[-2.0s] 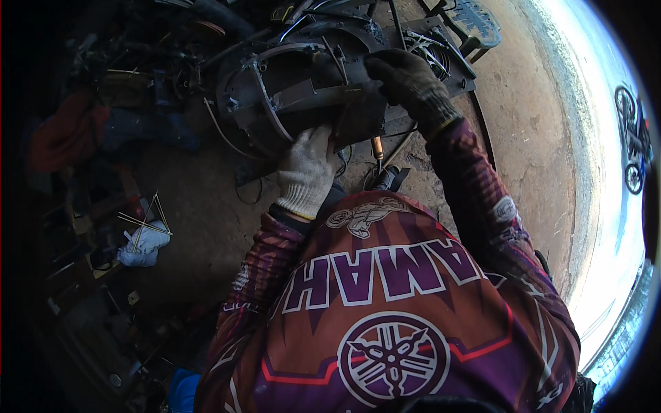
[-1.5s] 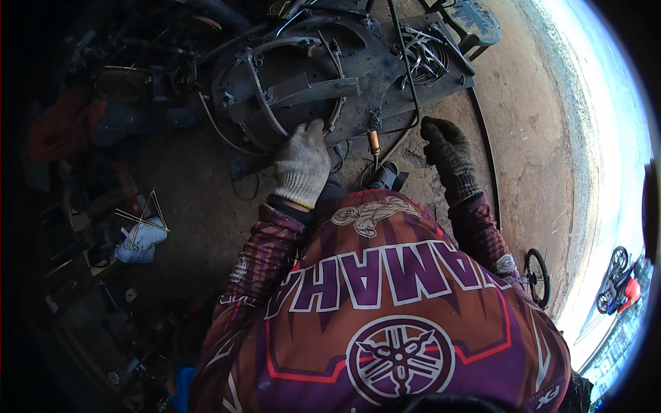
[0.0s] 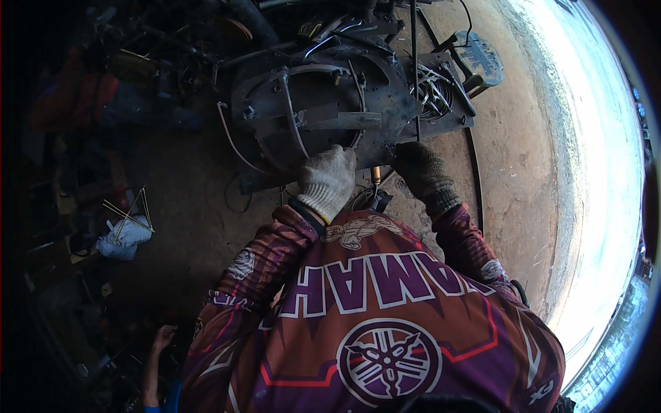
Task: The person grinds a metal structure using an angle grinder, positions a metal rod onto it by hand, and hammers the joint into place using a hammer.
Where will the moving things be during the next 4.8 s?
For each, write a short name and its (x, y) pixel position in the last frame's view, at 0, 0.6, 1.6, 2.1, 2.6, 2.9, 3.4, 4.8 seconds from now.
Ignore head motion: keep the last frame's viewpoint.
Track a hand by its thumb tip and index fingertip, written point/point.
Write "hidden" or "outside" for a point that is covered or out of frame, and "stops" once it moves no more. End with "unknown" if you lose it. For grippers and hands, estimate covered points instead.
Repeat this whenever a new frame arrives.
metal locking pliers: hidden hidden hidden (432, 95) (432, 95) (431, 88) (453, 104) (382, 172)
thin curved metal rod: (253, 167) (251, 167) (244, 160) (242, 160) (249, 158) (254, 157) (260, 161) (268, 174)
left hand: (347, 164)/(341, 162) (350, 157)/(342, 158) (347, 155)/(335, 156) (342, 165)/(335, 161) (334, 174)/(330, 162) (337, 171)/(332, 162) (343, 172)/(334, 156) (396, 169)/(404, 180)
right hand: (396, 158)/(398, 151) (407, 160)/(411, 151) (407, 183)/(412, 178) (420, 132)/(418, 138) (407, 99)/(410, 111) (431, 98)/(429, 100) (454, 123)/(449, 121) (404, 197)/(405, 189)

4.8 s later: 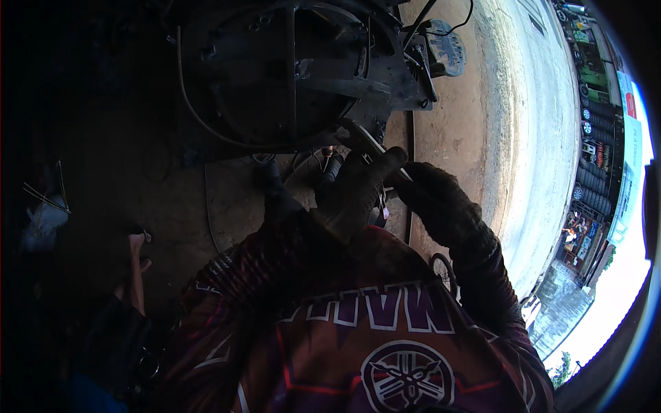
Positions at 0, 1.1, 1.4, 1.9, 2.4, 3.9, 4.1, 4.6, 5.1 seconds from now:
thin curved metal rod: (223, 138) (212, 137) (213, 130) (211, 140) (217, 136) (215, 118) (213, 120) (226, 130) (219, 126)
left hand: (400, 153)/(398, 163) (391, 132)/(407, 147) (390, 140)/(404, 150) (374, 168)/(366, 152) (316, 152)/(316, 143) (311, 158)/(271, 128) (320, 143)/(236, 117) (332, 124)/(266, 100) (329, 127)/(285, 103)
right hand: (401, 184)/(395, 173) (400, 171)/(404, 159) (397, 178)/(392, 170) (401, 184)/(396, 179) (396, 184)/(393, 181) (392, 177)/(393, 179) (391, 172)/(392, 178) (390, 183)/(389, 178) (395, 175)/(400, 182)

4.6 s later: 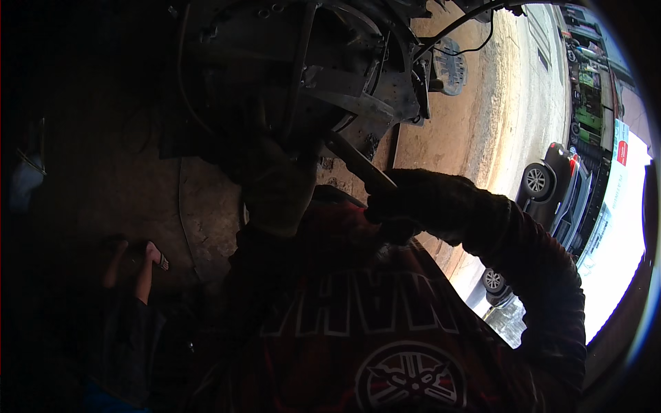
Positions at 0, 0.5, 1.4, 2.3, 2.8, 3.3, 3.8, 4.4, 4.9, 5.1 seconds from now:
metal locking pliers: (362, 167) (363, 162) (361, 161) (391, 199) (392, 193) (385, 191) (388, 199) (373, 185) (374, 172) (371, 170)
thin curved metal rod: (213, 134) (207, 128) (194, 140) (207, 130) stops
left hand: (325, 135)/(260, 98) (321, 137)/(280, 104) (304, 162)/(272, 119) (391, 174)/(400, 161) (389, 186)/(396, 166) (383, 194)/(391, 165) (403, 208)/(397, 186) (389, 185)/(387, 178) (370, 157)/(374, 167) (348, 161)/(360, 175)
right hand: (374, 207)/(372, 198) (380, 199)/(383, 204) (386, 198)/(396, 179) (415, 261)/(445, 226) (416, 242)/(439, 223) (397, 256)/(412, 227) (434, 229)/(409, 203) (373, 235)/(359, 208) (380, 219)/(363, 197) (379, 218)/(362, 197)

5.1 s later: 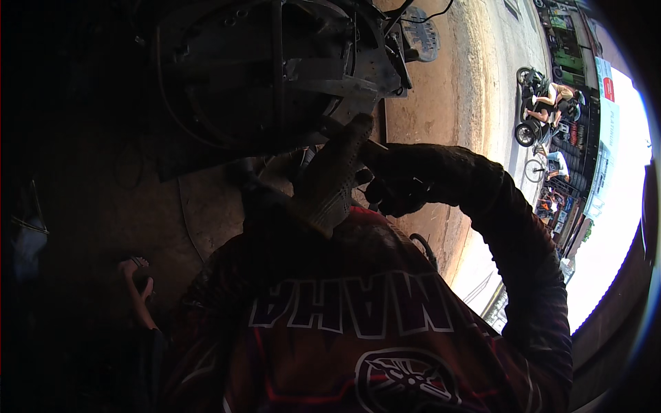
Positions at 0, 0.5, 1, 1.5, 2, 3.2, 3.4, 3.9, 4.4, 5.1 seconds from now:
metal locking pliers: (368, 149) (370, 154) (366, 154) (359, 149) (358, 150) (371, 156) (374, 159) (373, 161) (377, 158) (375, 154)
left hand: (344, 144)/(358, 156) (348, 122)/(372, 130) (361, 124)/(376, 144) (307, 131)/(236, 106) (314, 132)/(278, 104) (356, 124)/(374, 139) (357, 124)/(378, 138) (364, 146)/(369, 139) (364, 121)/(381, 137) (366, 143)/(371, 140)
right hand: (385, 193)/(365, 177) (389, 205)/(369, 183) (381, 183)/(373, 179) (382, 172)/(376, 179) (385, 196)/(369, 187) (402, 180)/(407, 184) (416, 171)/(417, 168) (402, 190)/(404, 168) (404, 186)/(406, 136) (383, 179)/(376, 181)

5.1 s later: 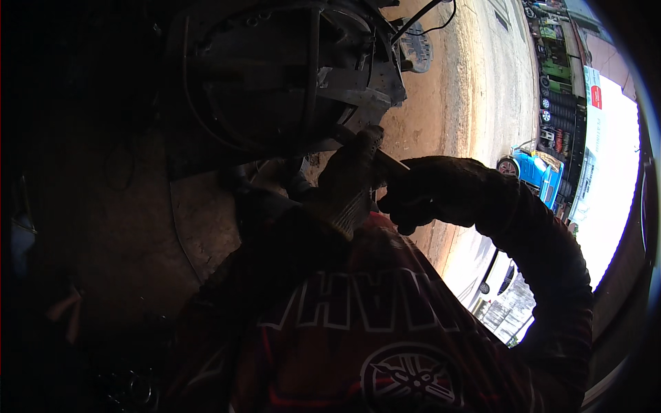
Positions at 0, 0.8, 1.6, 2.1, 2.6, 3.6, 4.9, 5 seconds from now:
left hand: (373, 150)/(376, 148) (378, 146)/(382, 149) (367, 130)/(384, 139) (369, 133)/(383, 144) (376, 134)/(388, 143) (387, 133)/(385, 147) (377, 155)/(377, 150) (375, 154)/(374, 149)
right hand: (396, 184)/(384, 186) (385, 192)/(387, 199) (413, 201)/(420, 187) (424, 199)/(424, 188) (419, 182)/(421, 143) (402, 183)/(386, 189) (381, 175)/(391, 188) (377, 179)/(389, 189)

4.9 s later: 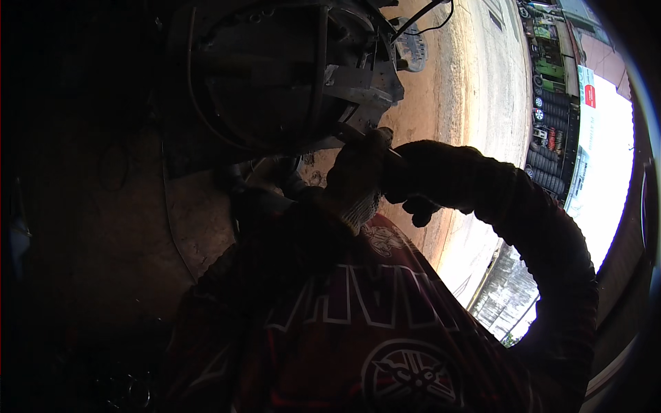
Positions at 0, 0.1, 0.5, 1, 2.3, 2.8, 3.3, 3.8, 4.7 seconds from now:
metal locking pliers: (387, 154) (385, 153) (384, 159) (405, 158) (399, 153) (391, 155) (387, 154) (391, 157) (377, 149)
left hand: (378, 153)/(378, 149) (376, 152)/(375, 148) (375, 131)/(387, 140) (389, 130)/(410, 146) (390, 130)/(396, 137) (393, 143)/(398, 145) (388, 146)/(390, 151) (389, 140)/(385, 146) (284, 130)/(200, 87)
right hand: (385, 173)/(394, 186) (381, 176)/(392, 187) (399, 181)/(401, 163) (429, 173)/(413, 145) (435, 190)/(441, 154) (410, 160)/(383, 174) (412, 156)/(388, 179) (403, 184)/(390, 189) (406, 178)/(386, 174)

